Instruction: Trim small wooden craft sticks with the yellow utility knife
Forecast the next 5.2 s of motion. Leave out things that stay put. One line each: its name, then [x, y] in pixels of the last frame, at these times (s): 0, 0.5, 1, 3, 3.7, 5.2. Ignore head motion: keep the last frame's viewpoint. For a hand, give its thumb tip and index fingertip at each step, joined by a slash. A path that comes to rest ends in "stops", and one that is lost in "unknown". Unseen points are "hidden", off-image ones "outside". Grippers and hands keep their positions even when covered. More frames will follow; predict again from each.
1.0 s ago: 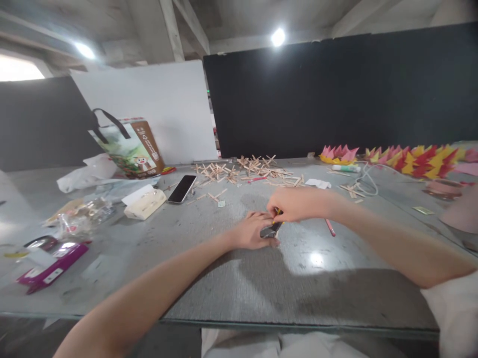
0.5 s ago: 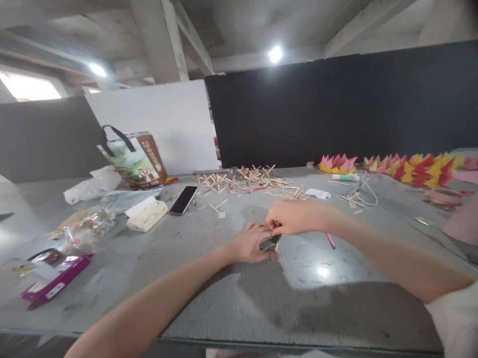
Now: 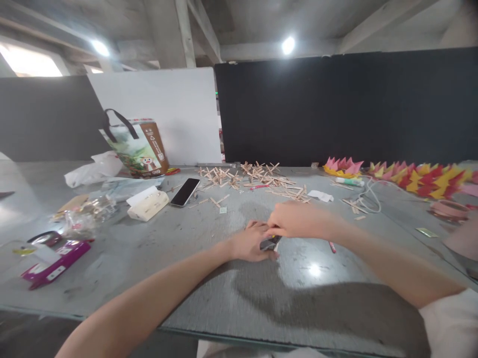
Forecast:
yellow and black utility knife: [273, 241] [268, 225] [263, 211] [266, 215] stops
small wooden craft stick: [276, 249] [271, 233] [268, 225] [268, 222] [270, 226] [266, 224]
left hand: [278, 258]/[284, 239] [271, 243]/[271, 229] [269, 233]/[271, 219] [266, 229]/[266, 221] [268, 229]/[267, 217] [250, 219]/[268, 219]
right hand: [268, 232]/[284, 236] [267, 220]/[275, 221] [251, 207]/[266, 207] [257, 203]/[264, 207] stops

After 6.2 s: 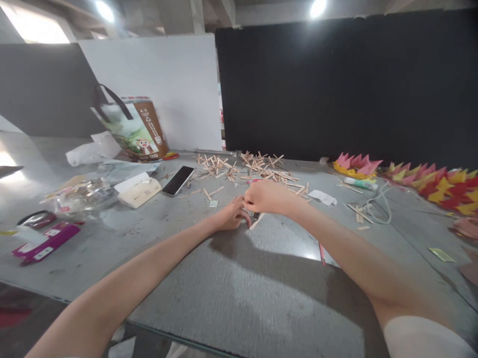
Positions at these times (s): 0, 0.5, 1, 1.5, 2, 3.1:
left hand: [236, 218]/[252, 219] [241, 216]/[257, 219] [239, 212]/[241, 222] [237, 216]/[250, 222] unknown

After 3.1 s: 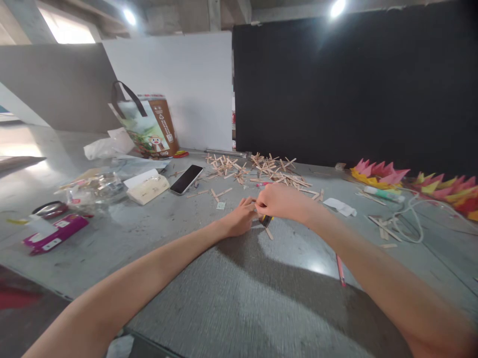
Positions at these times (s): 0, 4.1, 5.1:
left hand: [247, 219]/[262, 222] [259, 225]/[270, 230] unknown

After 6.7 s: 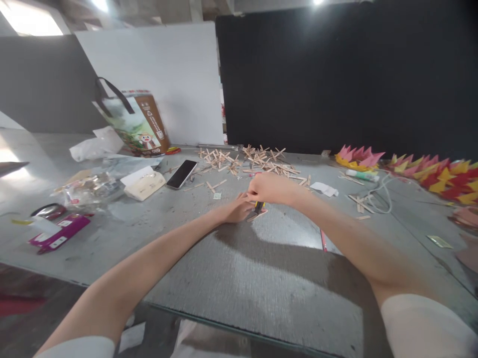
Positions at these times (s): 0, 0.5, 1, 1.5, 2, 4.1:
left hand: [256, 210]/[264, 211] [256, 209]/[268, 210] [254, 209]/[266, 210] [252, 209]/[266, 210] [252, 209]/[266, 209] [244, 208]/[245, 215]

